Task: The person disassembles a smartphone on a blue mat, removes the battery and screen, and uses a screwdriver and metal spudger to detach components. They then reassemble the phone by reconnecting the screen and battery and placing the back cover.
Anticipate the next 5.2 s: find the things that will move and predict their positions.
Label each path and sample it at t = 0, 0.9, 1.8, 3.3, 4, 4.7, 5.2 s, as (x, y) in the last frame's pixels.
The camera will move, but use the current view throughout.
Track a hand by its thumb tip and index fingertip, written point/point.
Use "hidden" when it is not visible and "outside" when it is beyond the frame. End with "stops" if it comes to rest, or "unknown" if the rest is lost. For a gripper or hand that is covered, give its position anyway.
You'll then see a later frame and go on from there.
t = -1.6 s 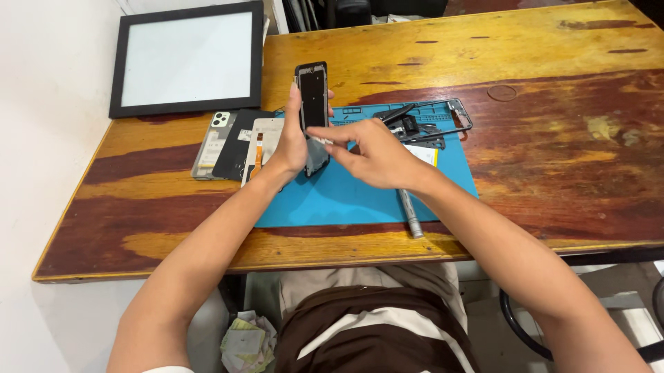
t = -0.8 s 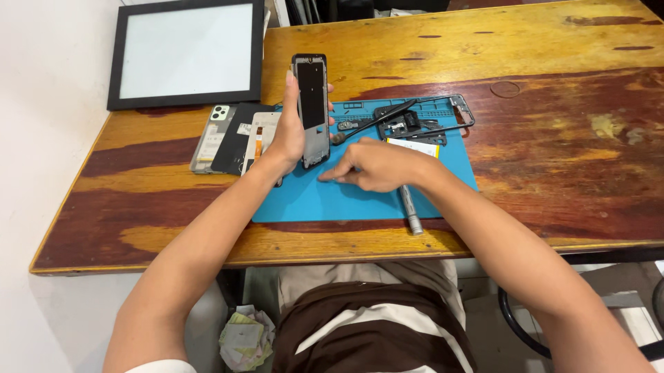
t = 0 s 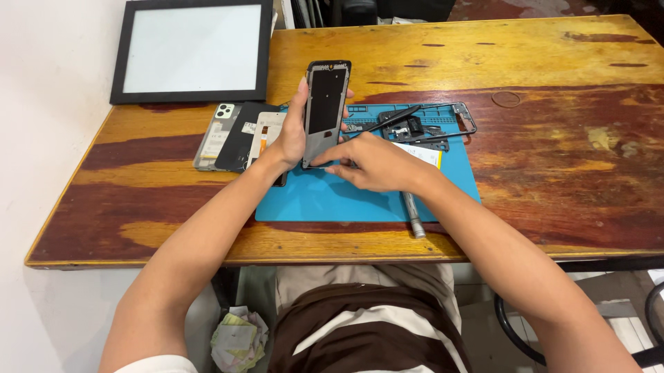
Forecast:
flat metal spudger: hidden (329, 166) hidden (343, 154) stops
left hand: (298, 81)/(350, 93) (294, 78)/(344, 93) (298, 81)/(337, 93) (308, 81)/(344, 92) stops
right hand: (332, 173)/(317, 165) (346, 170)/(323, 165) (352, 167)/(332, 162) (358, 157)/(344, 155) stops

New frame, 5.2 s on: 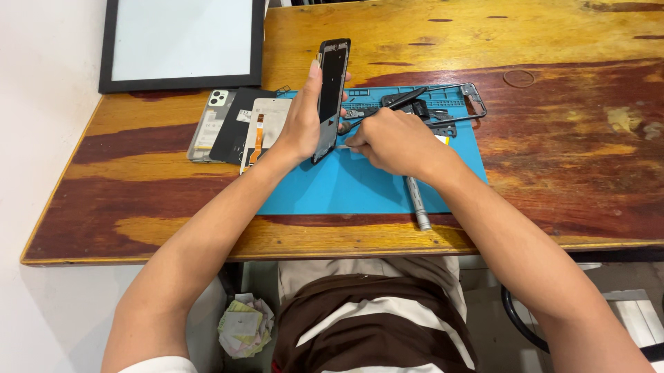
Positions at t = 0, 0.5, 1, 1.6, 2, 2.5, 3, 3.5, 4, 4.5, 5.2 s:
phone chassis with black and grey panel: (332, 99) (331, 99) (333, 100) (334, 100) (334, 100) (334, 99) (335, 100) (339, 104) (324, 96) stops
left hand: (310, 68)/(348, 78) (310, 68)/(350, 81) (315, 70)/(351, 80) (317, 71)/(351, 81) (317, 71)/(351, 80) (318, 71)/(352, 81) (318, 70)/(352, 81) (320, 79)/(359, 88) (312, 64)/(332, 85) (304, 65)/(322, 88) (306, 67)/(324, 88)

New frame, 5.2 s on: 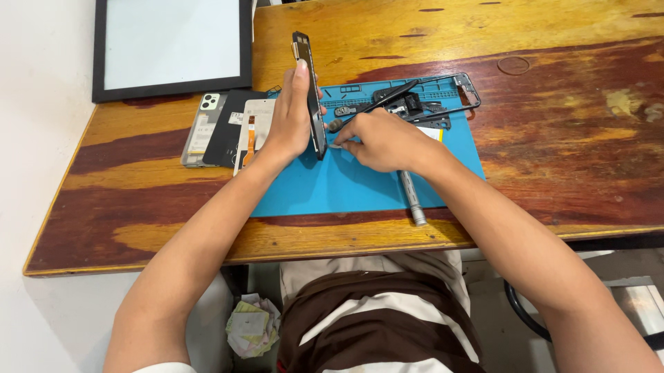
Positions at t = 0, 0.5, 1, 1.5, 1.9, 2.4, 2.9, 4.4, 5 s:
left hand: (297, 65)/(317, 85) (301, 67)/(315, 85) (289, 62)/(309, 83) (292, 66)/(310, 91) (294, 64)/(309, 89) (292, 60)/(310, 88) (289, 64)/(307, 70) (298, 73)/(310, 85) (304, 77)/(317, 84)
right hand: (350, 147)/(337, 142) (347, 145)/(336, 142) (347, 145)/(334, 142) (348, 144)/(332, 139) (349, 145)/(333, 141) (348, 144)/(334, 140) (346, 142)/(335, 140) (340, 125)/(326, 105) (342, 119)/(326, 89)

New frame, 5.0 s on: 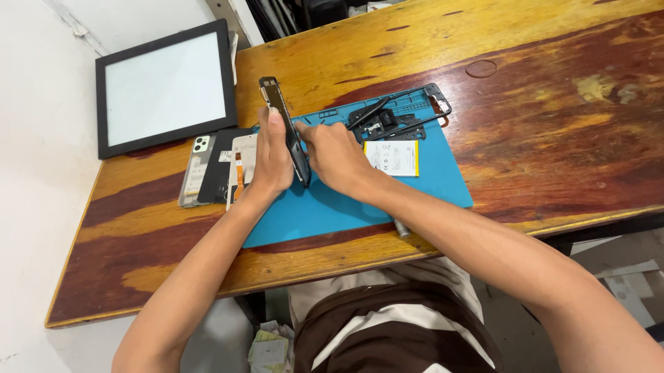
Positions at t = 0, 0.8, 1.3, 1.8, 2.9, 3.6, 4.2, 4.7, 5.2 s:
phone chassis with black and grey panel: (288, 132) (305, 139) (305, 142) (297, 141) (298, 146) (301, 153) (305, 155) (294, 153) (280, 148)
flat metal spudger: hidden hidden hidden hidden (285, 114) (284, 110) (280, 115) (272, 146) (252, 159)
left hand: (271, 114)/(288, 116) (294, 123)/(306, 124) (284, 118)/(318, 133) (270, 112)/(315, 133) (260, 107)/(312, 113) (266, 115)/(318, 122) (277, 119)/(318, 122) (258, 116)/(315, 120) (243, 122)/(296, 121)
right hand: (316, 145)/(297, 119) (321, 102)/(309, 78) (323, 113)/(308, 85) (319, 111)/(315, 103) (298, 116)/(294, 127) (295, 112)/(294, 131) (289, 119)/(292, 131) (286, 151)/(290, 152) (268, 156)/(281, 160)

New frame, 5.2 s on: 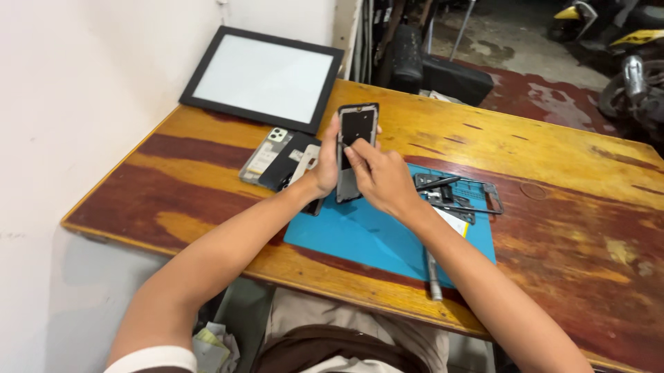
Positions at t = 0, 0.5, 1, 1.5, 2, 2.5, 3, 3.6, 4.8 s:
phone chassis with black and grey panel: (354, 148) (345, 145) (341, 140) (348, 141) (353, 138) (358, 139) (353, 138) (358, 144) (356, 145)
flat metal spudger: (347, 147) (334, 162) (328, 191) hidden hidden hidden (483, 181) stops
black cleaning brush: (434, 184) (434, 184) (434, 184) (434, 184) (434, 184) (434, 184) (431, 170) (451, 112) (409, 181)
left hand: (335, 114)/(376, 131) (324, 107)/(364, 127) (319, 99)/(364, 122) (331, 100)/(372, 128) (340, 96)/(375, 122) (360, 103)/(372, 129) (346, 99)/(374, 126) (346, 102)/(374, 95) (343, 112)/(370, 107)
right hand: (347, 150)/(355, 158) (339, 163)/(346, 170) (333, 192)/(340, 191) (340, 190)/(348, 188) (383, 184)/(394, 185) (451, 171)/(455, 162) (439, 167)/(438, 159) (420, 115)/(430, 125) (397, 164)/(402, 158)

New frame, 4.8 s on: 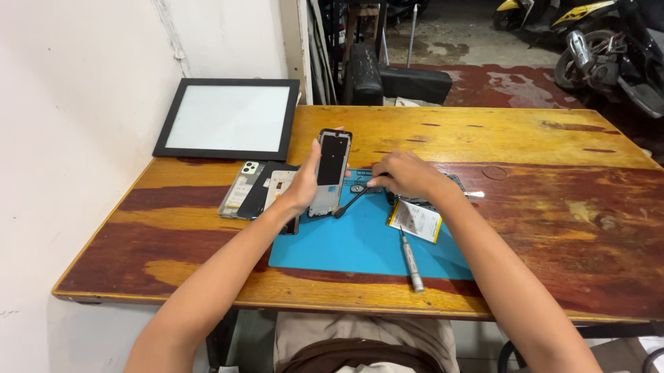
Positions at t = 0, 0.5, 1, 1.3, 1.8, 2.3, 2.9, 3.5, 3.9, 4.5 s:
phone chassis with black and grey panel: (330, 173) (328, 172) (329, 171) (324, 173) (330, 163) (347, 191) (354, 211) (357, 223) (349, 230) (349, 230)
black cleaning brush: (358, 196) (360, 161) (390, 139) (381, 179) hidden hidden hidden (387, 177) stops
silver precision screwdriver: (411, 262) (411, 262) (411, 262) (411, 262) (411, 262) (414, 254) (395, 179) (374, 178) (355, 198) (344, 208)
left hand: (314, 145)/(339, 138) (307, 139)/(345, 148) (310, 137)/(348, 157) (311, 131)/(347, 151) (324, 147)/(313, 122) (338, 193)/(335, 157) (321, 251)/(335, 201) (315, 246)/(342, 205) (319, 201)/(323, 195) (314, 214)/(304, 196)
right hand: (370, 186)/(375, 180) (362, 158)/(372, 154) (406, 135)/(420, 139) (397, 178)/(408, 175) (388, 251)/(423, 241) (415, 258)/(424, 252) (400, 182)/(392, 177) (371, 170)/(383, 176) (348, 196)/(339, 198) (337, 210)/(329, 208)

